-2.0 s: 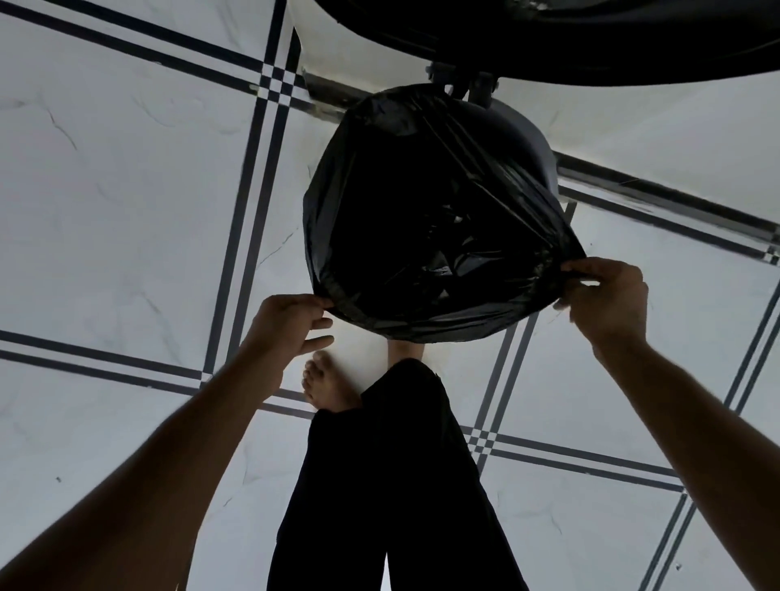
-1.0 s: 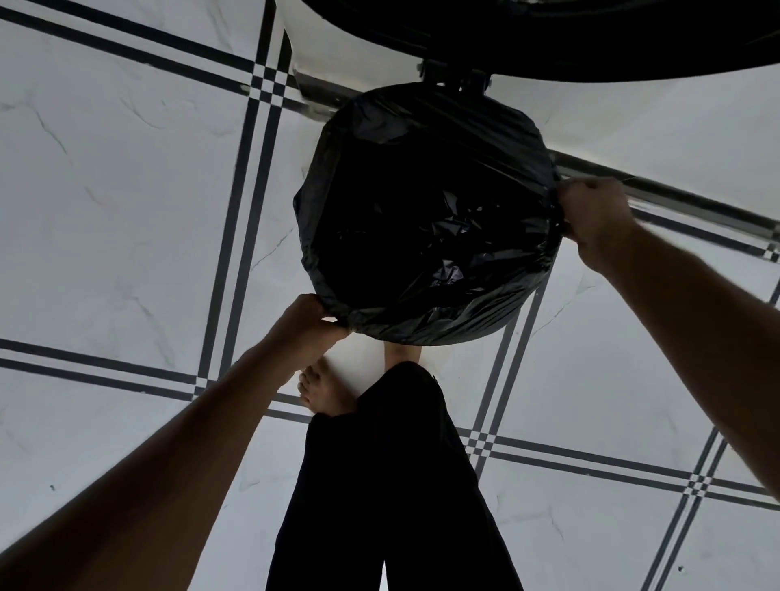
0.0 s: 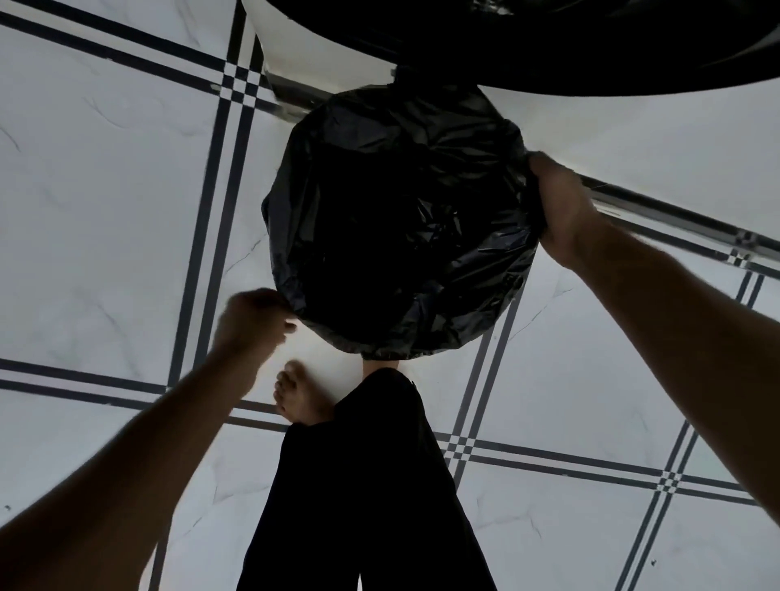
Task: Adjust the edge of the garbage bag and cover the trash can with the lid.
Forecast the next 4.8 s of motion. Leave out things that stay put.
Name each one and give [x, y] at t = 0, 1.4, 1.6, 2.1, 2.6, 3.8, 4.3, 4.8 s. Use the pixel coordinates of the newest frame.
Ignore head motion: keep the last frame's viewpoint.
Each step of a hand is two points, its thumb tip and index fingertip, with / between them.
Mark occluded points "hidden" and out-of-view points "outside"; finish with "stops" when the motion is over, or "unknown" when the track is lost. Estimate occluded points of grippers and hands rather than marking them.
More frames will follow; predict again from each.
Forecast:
left hand: [283, 313]/[296, 310] [312, 100]/[318, 134] [313, 100]/[320, 137] [310, 94]/[310, 143] [313, 105]/[306, 141] [304, 112]/[309, 149] [306, 120]/[304, 98] [310, 88]/[310, 140]
right hand: [511, 160]/[491, 178] [409, 212]/[393, 199] [373, 231]/[382, 216] [381, 226]/[385, 227] [378, 234]/[379, 226] [382, 288]/[397, 263] [446, 201]/[438, 178] [515, 140]/[487, 166]

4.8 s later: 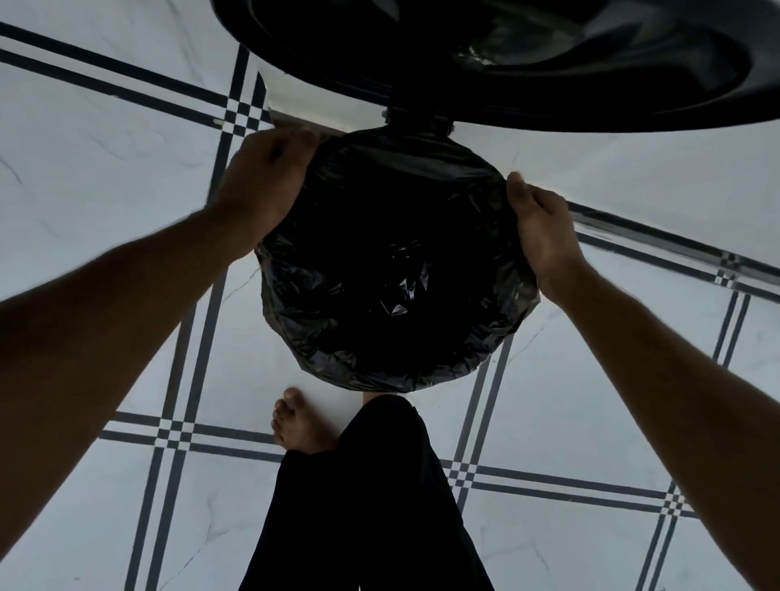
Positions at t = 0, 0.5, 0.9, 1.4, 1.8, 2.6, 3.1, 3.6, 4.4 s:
left hand: [313, 130]/[312, 177] [290, 107]/[295, 139] [262, 291]/[269, 292] [262, 328]/[290, 317] [292, 330]/[295, 309] [250, 308]/[296, 317] [247, 319]/[310, 327] [245, 304]/[301, 328] [262, 283]/[278, 287]
right hand: [509, 175]/[483, 198] [507, 164]/[479, 194] [536, 251]/[516, 274] [517, 253]/[511, 266] [513, 311]/[505, 299] [529, 302]/[499, 315] [523, 349]/[507, 350] [508, 336]/[468, 339] [534, 249]/[523, 259]

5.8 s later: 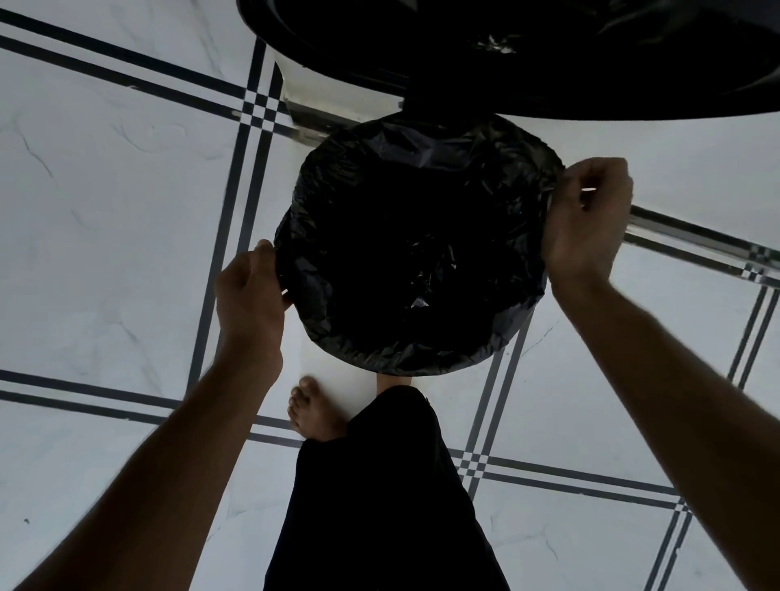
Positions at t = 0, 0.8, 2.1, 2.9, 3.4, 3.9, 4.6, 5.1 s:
left hand: [264, 245]/[284, 257] [264, 245]/[285, 253] [260, 244]/[304, 262] [336, 127]/[346, 149] unknown
right hand: [576, 178]/[568, 176] [490, 144]/[488, 146] [507, 110]/[505, 158] [519, 183]/[524, 176] [498, 174]/[516, 199] [569, 287]/[563, 295] [544, 296]/[513, 305] [508, 349]/[470, 351]

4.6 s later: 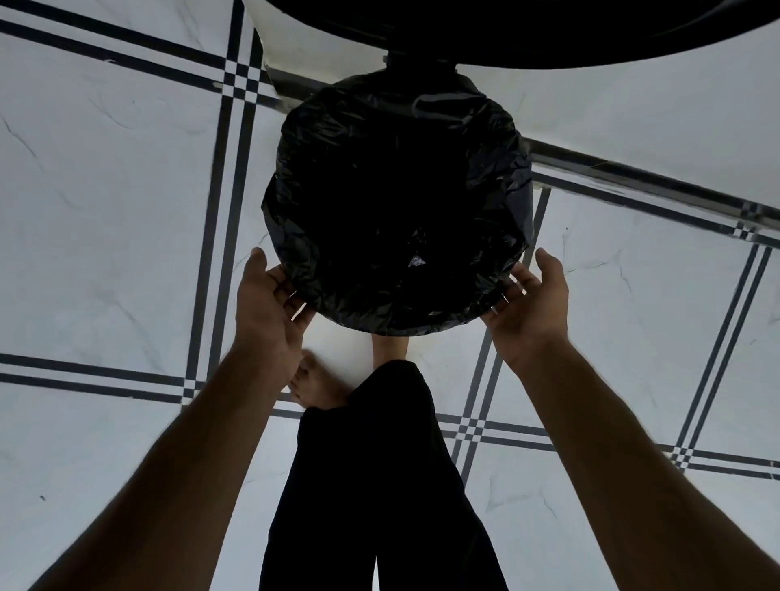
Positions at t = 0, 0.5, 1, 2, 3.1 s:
black garbage bag: [399, 202] [401, 203] [401, 202] [481, 157] [481, 157]
round black trash can lid: [512, 26] [512, 26] [512, 26] [459, 49] [400, 178]
left hand: [262, 253]/[305, 258] [286, 293]/[333, 300] [287, 302]/[341, 299] outside [312, 263]/[292, 233]
right hand: [528, 251]/[498, 261] [494, 306]/[459, 310] [506, 286]/[466, 283] outside/[711, 40] [479, 292]/[507, 244]

